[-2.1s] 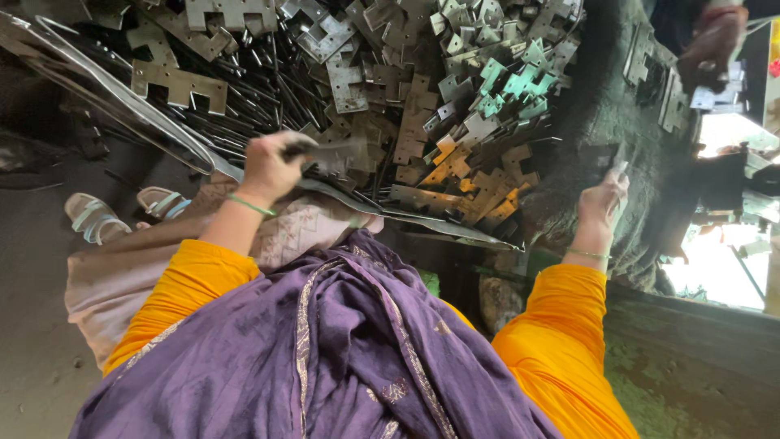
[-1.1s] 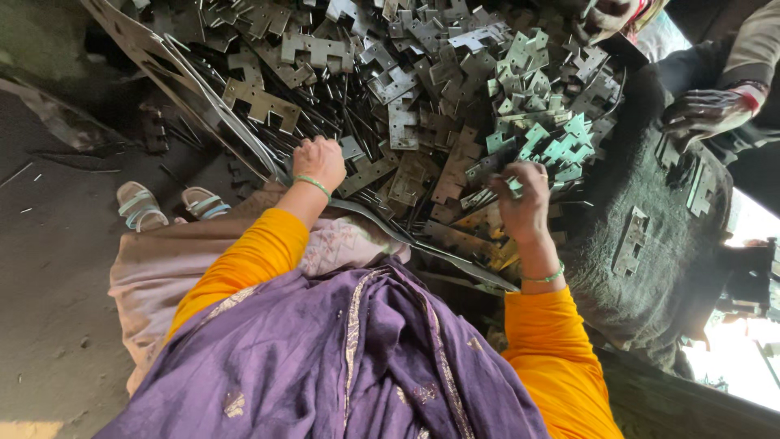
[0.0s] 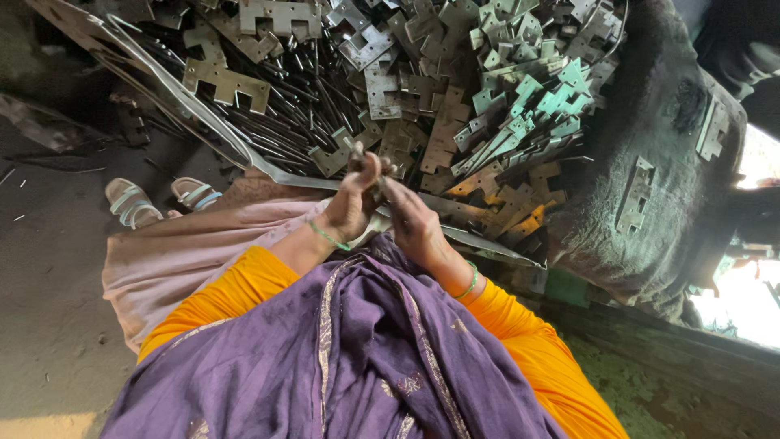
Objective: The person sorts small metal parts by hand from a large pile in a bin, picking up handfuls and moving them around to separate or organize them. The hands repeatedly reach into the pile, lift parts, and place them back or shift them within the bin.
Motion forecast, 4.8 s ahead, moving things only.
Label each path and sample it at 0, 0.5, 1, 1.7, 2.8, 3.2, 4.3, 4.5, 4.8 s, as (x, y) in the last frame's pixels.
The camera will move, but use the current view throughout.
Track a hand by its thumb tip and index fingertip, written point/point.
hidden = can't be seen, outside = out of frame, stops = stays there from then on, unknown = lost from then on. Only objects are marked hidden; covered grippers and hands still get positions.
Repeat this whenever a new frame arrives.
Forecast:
notched steel hinge leaf: (364, 177) (586, 145) (673, 216) (640, 203) hidden hidden hidden hidden hidden
notched steel hinge leaf: (383, 185) (576, 153) (670, 223) (649, 209) hidden hidden hidden hidden hidden
notched steel hinge leaf: (335, 154) (346, 148) (310, 127) (320, 154) (387, 192) (442, 160) (630, 206) stops
notched steel hinge leaf: hidden hidden hidden hidden hidden hidden (338, 127) (277, 127) (359, 158)
left hand: (374, 156)/(386, 162) (307, 164)/(330, 149) (291, 103)/(290, 105) (322, 159)/(330, 154) (386, 161)/(413, 161) (424, 180)/(423, 157) (313, 136)/(311, 112) (300, 147)/(309, 95) (343, 160)/(354, 153)
right hand: (392, 206)/(388, 179) (579, 187)/(593, 162) (643, 226)/(676, 209) (439, 208)/(433, 202) (424, 219)/(416, 206) (462, 190)/(467, 158) (461, 212)/(451, 191) (464, 205)/(460, 195) (477, 184)/(486, 172)

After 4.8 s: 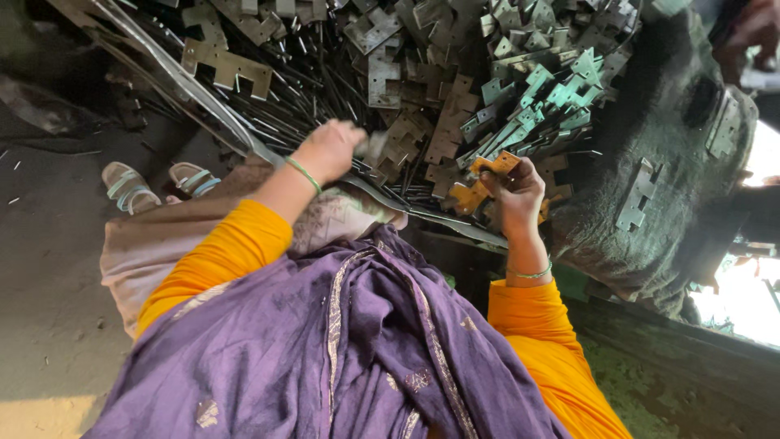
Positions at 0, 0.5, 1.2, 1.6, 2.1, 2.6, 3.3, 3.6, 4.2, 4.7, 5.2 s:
notched steel hinge leaf: (369, 146) (374, 156) (451, 157) (668, 178) (635, 200) stops
notched steel hinge leaf: (487, 174) (482, 196) (459, 174) (671, 183) (640, 203) stops
notched steel hinge leaf: hidden hidden hidden (395, 143) (376, 134) (345, 150) (377, 166) (396, 184) (698, 187) (650, 204) (650, 204)
notched steel hinge leaf: hidden hidden hidden (448, 187) (448, 191) (448, 196) (444, 159) (408, 186) (701, 192) (656, 207) (656, 207)
notched steel hinge leaf: (384, 79) (384, 79) (384, 79) (384, 79) (384, 79) (384, 79) (384, 79) (384, 79) (384, 79) (317, 96) (268, 70)
left hand: (349, 148)/(360, 141) (356, 154)/(367, 145) (427, 175)/(424, 152) (390, 169)/(367, 140) (375, 140)/(373, 116) (350, 147)/(352, 148) (372, 143)/(393, 138) (387, 139)/(413, 151) (369, 108)/(382, 90) (312, 108)/(297, 86) (291, 100)/(281, 47)
right hand: (484, 176)/(494, 165) (486, 183)/(482, 171) (462, 191)/(464, 161) (642, 209)/(682, 181) (448, 205)/(433, 166) (449, 204)/(446, 194) (434, 177)/(466, 120) (419, 199)/(412, 154) (674, 213)/(696, 196) (438, 184)/(414, 157) (400, 169)/(387, 162)

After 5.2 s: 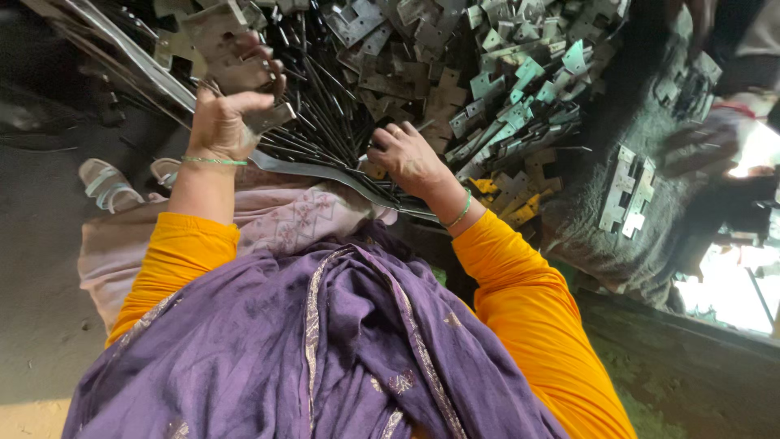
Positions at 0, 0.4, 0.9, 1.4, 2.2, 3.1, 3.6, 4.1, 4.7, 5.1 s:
notched steel hinge leaf: (238, 67) (308, 134) (322, 127) (231, 118) (287, 138) (341, 176) (458, 126) (638, 180) (627, 191) hidden
notched steel hinge leaf: hidden hidden (286, 93) (286, 93) (286, 93) (286, 93) (286, 93) (317, 104) (258, 96) (306, 146)
brownish steel hinge leaf: (434, 111) (434, 111) (434, 111) (434, 111) (434, 111) (434, 111) (434, 111) (434, 111) (434, 111) (416, 127)
left hand: (265, 98)/(252, 42) (290, 150)/(295, 139) (316, 142)/(317, 130) (250, 94)/(251, 82) (320, 135)/(322, 120) (340, 144)/(366, 150) (385, 143)/(388, 102) (325, 112)/(287, 68) (272, 76)/(294, 68) (304, 145)/(306, 144)
right hand: (384, 165)/(370, 158) (407, 121)/(409, 67) (399, 119)/(428, 81) (416, 120)/(414, 97) (436, 171)/(447, 126) (379, 176)/(371, 121) (470, 168)/(463, 137) (629, 209)/(653, 177) (428, 192)/(418, 182) (430, 170)/(415, 168)

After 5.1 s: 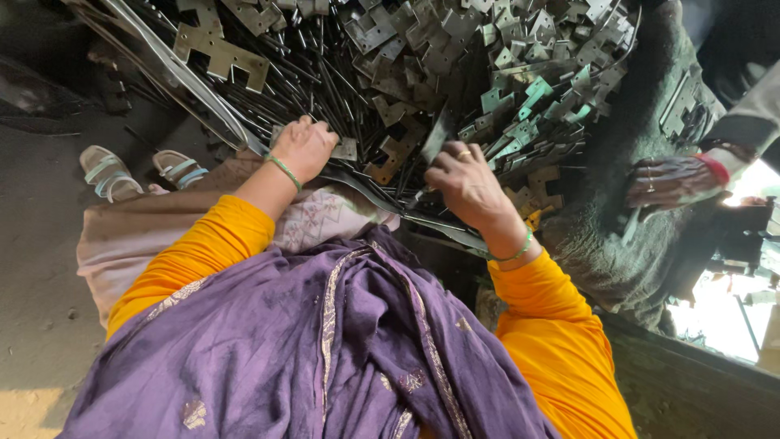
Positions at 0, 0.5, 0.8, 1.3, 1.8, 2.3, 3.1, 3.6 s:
notched steel hinge leaf: (331, 146) (341, 153) (340, 148) (378, 156) (547, 174) (627, 216) (627, 216) hidden
brownish steel hinge leaf: (435, 140) (457, 186) (460, 191) (438, 155) (551, 182) (632, 219) (632, 219) hidden
brownish steel hinge leaf: hidden (423, 155) (423, 155) (423, 155) (423, 155) (412, 155) (357, 78) (374, 167)
notched steel hinge leaf: hidden hidden hidden hidden hidden hidden (447, 176) (479, 193)
left hand: (323, 147)/(324, 146) (329, 146)/(331, 149) (324, 147)/(338, 142) (371, 141)/(390, 126) (411, 153)/(410, 115) (385, 168)/(410, 124) (336, 118)/(332, 85) (362, 180)/(369, 165)
right hand: (444, 182)/(430, 179) (474, 181)/(474, 175) (461, 192)/(469, 177) (435, 171)/(455, 129) (545, 195)/(557, 166) (582, 192)/(606, 175) (466, 169)/(466, 158) (480, 189)/(468, 160)

